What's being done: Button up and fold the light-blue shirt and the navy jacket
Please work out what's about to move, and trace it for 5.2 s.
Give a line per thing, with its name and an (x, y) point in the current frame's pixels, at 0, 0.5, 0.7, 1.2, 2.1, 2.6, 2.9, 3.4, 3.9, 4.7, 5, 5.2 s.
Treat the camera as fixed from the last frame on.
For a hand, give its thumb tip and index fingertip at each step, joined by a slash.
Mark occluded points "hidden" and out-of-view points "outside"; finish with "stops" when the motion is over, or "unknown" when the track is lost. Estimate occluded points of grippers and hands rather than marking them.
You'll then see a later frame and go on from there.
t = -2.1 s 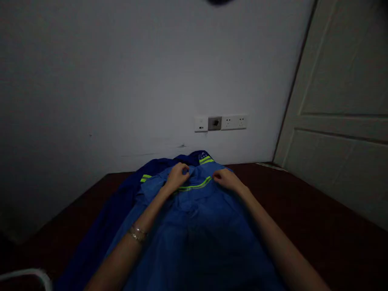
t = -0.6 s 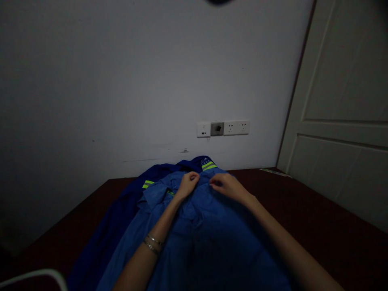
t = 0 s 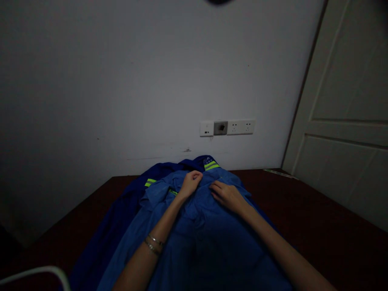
left hand: (202, 176)/(204, 177) (202, 175)/(204, 177) (202, 175)/(204, 177) (200, 176)/(202, 177) (205, 181)/(205, 179) (204, 180)/(205, 180) (204, 180)/(205, 181) (204, 180)/(206, 181) (206, 185)/(207, 186) (208, 186)/(208, 186) stops

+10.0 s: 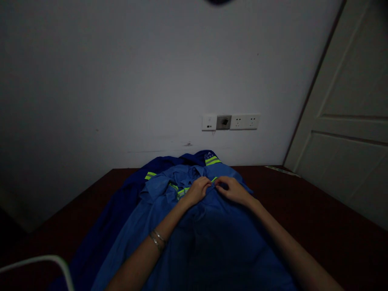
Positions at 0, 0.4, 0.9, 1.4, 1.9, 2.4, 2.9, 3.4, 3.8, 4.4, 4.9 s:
light-blue shirt with reflective stripe: (199, 222) (199, 223) (199, 223) (199, 223) (200, 222) (200, 222) (200, 223) (199, 223) (200, 222) (194, 231) (192, 254)
left hand: (210, 185)/(213, 187) (211, 186)/(214, 187) (210, 186)/(214, 188) (211, 185)/(215, 187) (209, 185)/(207, 189) (212, 184)/(208, 190) (211, 187)/(209, 190) (212, 188)/(211, 190) (209, 184)/(208, 185) (160, 181)/(159, 183) (115, 258)/(91, 271)
right hand: (217, 187)/(214, 186) (214, 187)/(213, 186) (215, 187)/(213, 187) (215, 187)/(213, 188) (214, 186)/(212, 184) (215, 186)/(211, 185) (214, 187)/(211, 187) (216, 185)/(213, 187) (215, 187)/(215, 188) (231, 191)/(231, 193) (291, 270)/(287, 269)

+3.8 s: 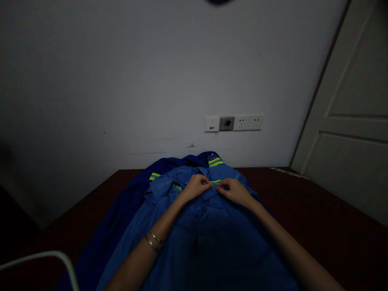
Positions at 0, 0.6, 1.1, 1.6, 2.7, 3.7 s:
light-blue shirt with reflective stripe: (202, 223) (197, 231) (194, 254) (194, 261) (199, 263) (192, 220)
left hand: (212, 185)/(210, 186) (164, 182)/(162, 184) (121, 255)/(99, 266) outside outside (174, 172)/(175, 173)
right hand: (218, 188)/(218, 189) (234, 192)/(234, 194) (296, 274)/(292, 274) outside outside (215, 169)/(213, 166)

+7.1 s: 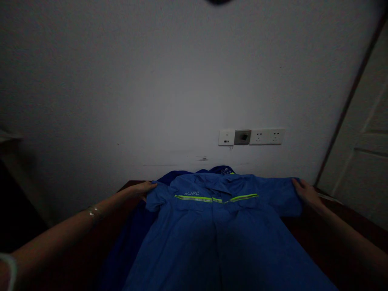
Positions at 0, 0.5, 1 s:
left hand: (161, 186)/(158, 192) (147, 179)/(146, 182) (144, 185)/(142, 184)
right hand: (293, 180)/(289, 182) (288, 173)/(287, 176) (283, 188)/(287, 191)

